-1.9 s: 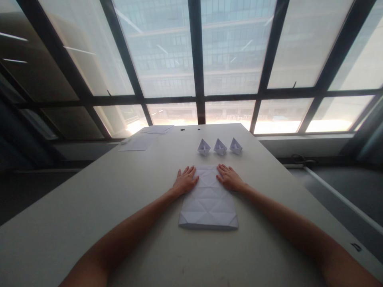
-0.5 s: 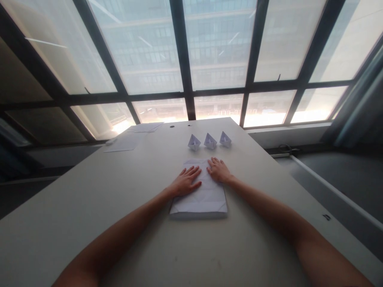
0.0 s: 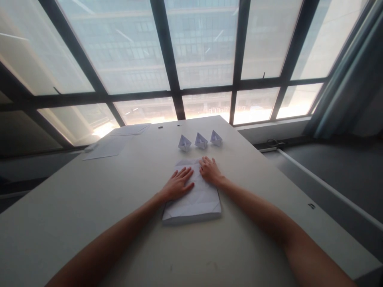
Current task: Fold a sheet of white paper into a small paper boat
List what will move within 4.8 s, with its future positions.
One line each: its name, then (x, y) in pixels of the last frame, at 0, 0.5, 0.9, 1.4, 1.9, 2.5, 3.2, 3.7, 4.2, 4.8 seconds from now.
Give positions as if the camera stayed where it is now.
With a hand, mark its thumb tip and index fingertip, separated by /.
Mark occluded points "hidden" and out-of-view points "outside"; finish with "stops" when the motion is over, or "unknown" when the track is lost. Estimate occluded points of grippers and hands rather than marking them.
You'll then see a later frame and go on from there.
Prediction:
creased white paper sheet: (193, 192) (194, 193) (196, 193) (195, 193) (195, 193) (195, 193) (195, 192) (195, 193) (194, 179) (190, 174)
left hand: (194, 184)/(194, 171) (194, 185)/(193, 171) (194, 185)/(193, 171) (193, 184)/(192, 171) (192, 184)/(191, 171) (191, 187)/(191, 173) (191, 187)/(192, 173) (191, 188)/(192, 174) (184, 177)/(188, 176) (172, 165)/(172, 170)
right hand: (201, 168)/(199, 162) (198, 172)/(198, 163) (198, 172)/(196, 164) (198, 174)/(197, 165) (193, 186)/(190, 171) (195, 187)/(191, 170) (194, 184)/(190, 172) (196, 189)/(191, 171) (199, 176)/(195, 176) (200, 164)/(200, 162)

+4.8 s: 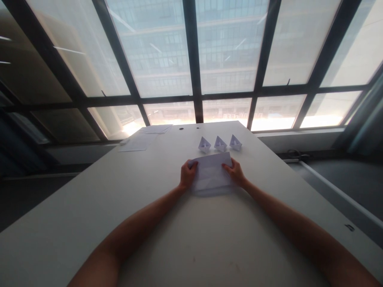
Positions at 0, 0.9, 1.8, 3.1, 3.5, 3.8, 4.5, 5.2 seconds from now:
creased white paper sheet: (211, 173) (216, 176) (215, 180) (217, 180) (215, 182) (217, 183) (217, 177) (217, 176)
left hand: (197, 162)/(195, 166) (209, 175)/(212, 175) (214, 181)/(214, 173) (214, 184)/(216, 173) (215, 183)/(215, 174) (215, 191)/(221, 181) (214, 187)/(219, 176) (215, 187)/(219, 177)
right hand: (223, 164)/(222, 162) (223, 170)/(224, 162) (217, 174)/(219, 166) (221, 172)/(224, 164) (224, 170)/(224, 171) (224, 170)/(224, 170) (227, 166)/(227, 160) (228, 162)/(232, 156)

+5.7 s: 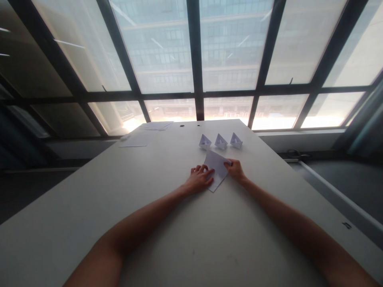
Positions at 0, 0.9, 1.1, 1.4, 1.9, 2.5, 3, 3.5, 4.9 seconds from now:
creased white paper sheet: (215, 170) (211, 176) (214, 178) (213, 178) (213, 175) (211, 175) (210, 173) (210, 172) (217, 171)
left hand: (213, 178)/(214, 171) (205, 170)/(210, 165) (211, 177)/(214, 168) (214, 178)/(212, 166) (209, 174)/(206, 165) (207, 171)/(205, 163) (206, 170)/(206, 166) (205, 167)/(206, 167) (208, 178)/(214, 168)
right hand: (224, 163)/(222, 165) (213, 184)/(206, 176) (214, 175)/(208, 174) (214, 178)/(209, 168) (219, 172)/(219, 164) (214, 186)/(208, 171) (215, 178)/(210, 173) unknown

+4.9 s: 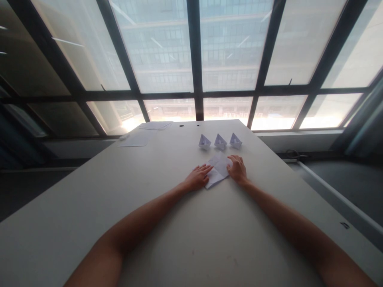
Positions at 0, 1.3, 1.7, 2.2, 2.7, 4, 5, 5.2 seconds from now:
creased white paper sheet: (217, 171) (216, 177) (211, 178) stops
left hand: (207, 178)/(214, 168) (208, 180)/(216, 176) (207, 171)/(206, 174) (212, 179)/(215, 169) (212, 178)/(215, 170) (211, 177)/(211, 165) (211, 176)/(213, 169) (211, 177)/(214, 169)
right hand: (229, 164)/(228, 157) (223, 169)/(222, 167) (217, 174)/(214, 168) (216, 174)/(213, 167) (221, 169)/(220, 163) (223, 168)/(217, 158) (215, 176)/(210, 177) (216, 174)/(212, 172)

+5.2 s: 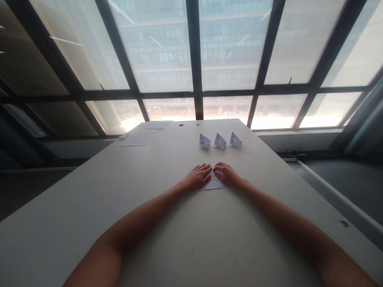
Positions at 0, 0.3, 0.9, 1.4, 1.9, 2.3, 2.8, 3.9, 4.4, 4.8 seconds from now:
right hand: (216, 173)/(212, 171) (222, 168)/(220, 164) (214, 176)/(212, 166) (220, 170)/(213, 165) (217, 173)/(213, 166) (217, 174)/(212, 165) (216, 174)/(213, 166) (215, 175)/(214, 165) (218, 171)/(215, 165) (215, 174)/(214, 165)

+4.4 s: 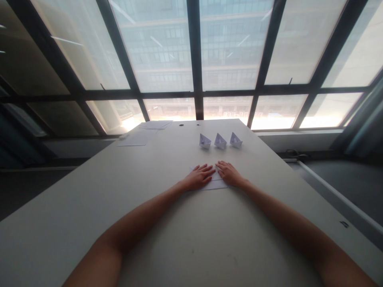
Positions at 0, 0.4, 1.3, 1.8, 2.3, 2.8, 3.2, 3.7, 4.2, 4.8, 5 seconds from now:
right hand: (218, 171)/(215, 164) (215, 173)/(214, 165) (214, 175)/(214, 165) (218, 171)/(214, 165) (215, 174)/(214, 165) (218, 171)/(214, 165) (215, 178)/(214, 165) (218, 173)/(214, 165) stops

